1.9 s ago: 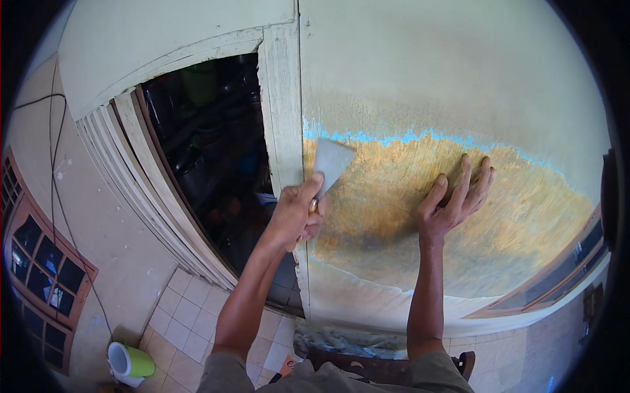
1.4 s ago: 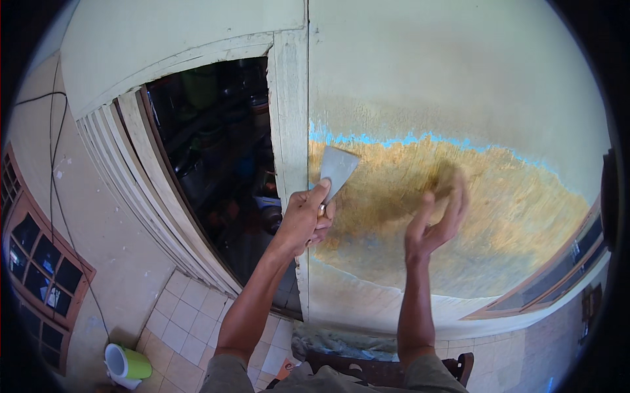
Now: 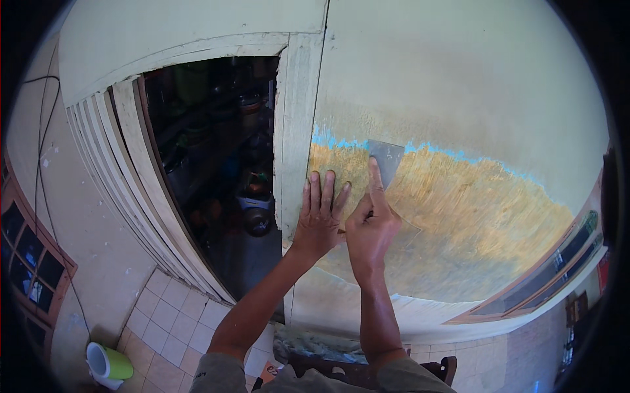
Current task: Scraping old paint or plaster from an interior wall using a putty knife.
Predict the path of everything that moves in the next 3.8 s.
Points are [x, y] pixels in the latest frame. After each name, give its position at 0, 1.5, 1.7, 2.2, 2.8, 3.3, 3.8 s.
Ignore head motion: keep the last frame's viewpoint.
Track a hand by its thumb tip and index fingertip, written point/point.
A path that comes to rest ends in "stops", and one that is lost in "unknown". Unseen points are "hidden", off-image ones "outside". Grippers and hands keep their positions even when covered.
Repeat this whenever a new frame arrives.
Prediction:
metal putty knife: [382, 171] [388, 185] [390, 169] [392, 184] [392, 166] [384, 187] [384, 175]
left hand: [351, 226]/[346, 183] [343, 236]/[341, 182] stops
right hand: [369, 203]/[376, 164] [378, 209]/[382, 175] [379, 201]/[384, 165] [381, 208]/[385, 174] [383, 193]/[383, 163] [376, 207]/[378, 176] [374, 203]/[377, 168]

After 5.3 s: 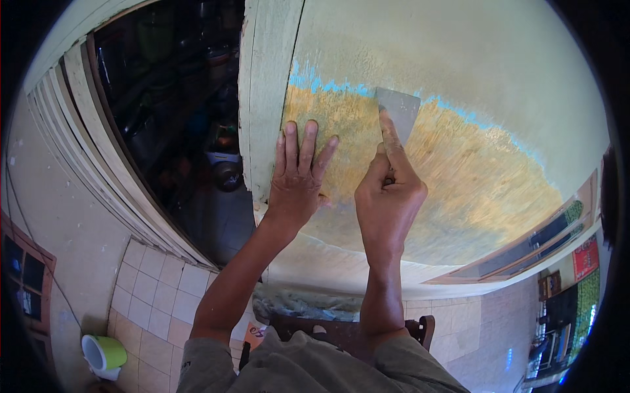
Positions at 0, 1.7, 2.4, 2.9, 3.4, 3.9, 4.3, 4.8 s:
metal putty knife: [396, 123] [384, 115] [378, 127] [376, 132] [375, 134] [379, 117] [380, 119] [369, 144]
right hand: [384, 157]/[386, 118] [372, 148]/[374, 108] [361, 171]/[369, 124] [362, 166]/[368, 122] [364, 161]/[369, 122] [364, 161]/[371, 112] [360, 163]/[368, 116] [351, 173]/[363, 131]

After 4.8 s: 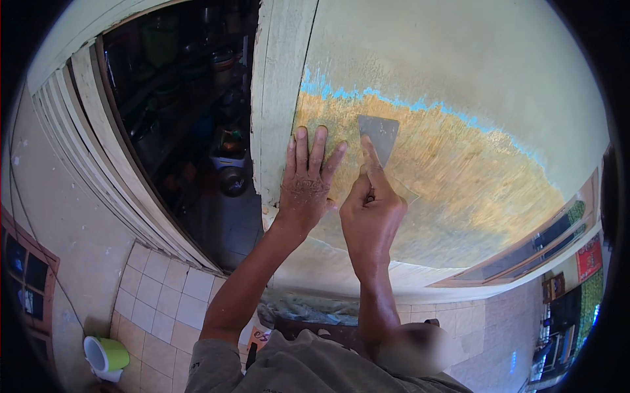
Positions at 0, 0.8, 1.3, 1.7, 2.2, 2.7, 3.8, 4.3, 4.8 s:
metal putty knife: [376, 147] [380, 140] [381, 126] [377, 137] [373, 151] [367, 130] [375, 128] [387, 156] [379, 152]
right hand: [359, 176]/[370, 135] [367, 167]/[371, 127] [369, 162]/[370, 119] [366, 174]/[368, 131] [363, 178]/[362, 137] [358, 165]/[358, 123] [364, 164]/[366, 125] [372, 185]/[378, 144] [364, 174]/[367, 134]

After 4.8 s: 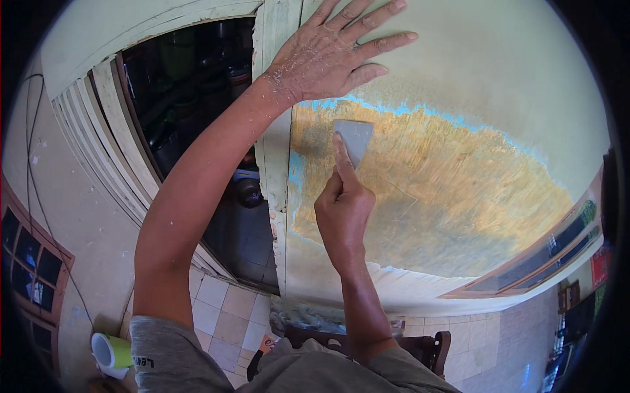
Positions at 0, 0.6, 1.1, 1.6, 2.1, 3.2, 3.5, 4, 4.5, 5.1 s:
metal putty knife: [351, 150] [346, 144] [338, 150] [342, 133] [334, 149] [341, 134] [332, 155] [336, 124] [332, 151] [331, 140]
left hand: [383, 70]/[414, 31] [383, 56]/[413, 24] unknown
right hand: [340, 171]/[339, 135] [335, 166]/[334, 132] [328, 168]/[326, 137] [330, 160]/[329, 128] [326, 169]/[325, 134] [328, 160]/[327, 128] [322, 171]/[319, 140] [324, 156]/[324, 119] [323, 170]/[320, 139] [319, 167]/[319, 134]

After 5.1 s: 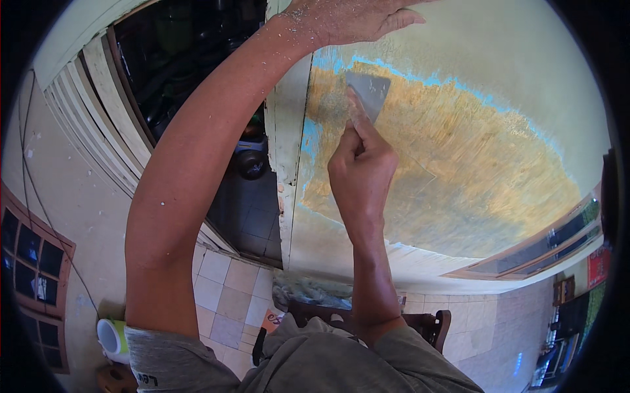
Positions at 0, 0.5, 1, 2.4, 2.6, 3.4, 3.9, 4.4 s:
metal putty knife: [365, 105] [361, 111] [365, 109] [363, 104] [362, 88] [357, 91] [352, 107] [355, 87]
right hand: [349, 136]/[350, 98] [350, 133]/[345, 98] [353, 138]/[349, 103] [349, 129]/[347, 92] [350, 119]/[346, 81] [341, 121]/[339, 84] [340, 129]/[338, 95] [339, 124]/[337, 86]

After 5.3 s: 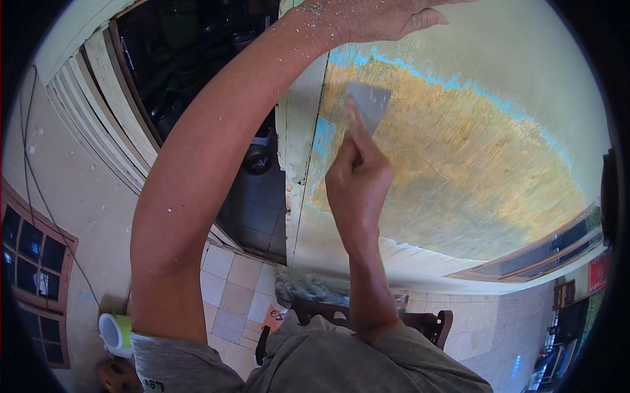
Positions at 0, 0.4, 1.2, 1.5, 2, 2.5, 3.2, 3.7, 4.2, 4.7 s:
metal putty knife: [365, 115] [369, 130] [373, 103] [381, 113] [399, 93] [403, 98] [410, 115] [420, 88] [427, 106] [416, 137]
right hand: [352, 142]/[350, 103] [354, 153]/[357, 118] [357, 130]/[363, 85] [368, 132]/[367, 95] [377, 126]/[380, 83] [386, 127]/[388, 88] [396, 128]/[396, 90] [400, 118]/[400, 83] [409, 128]/[409, 89] [398, 157]/[402, 124]

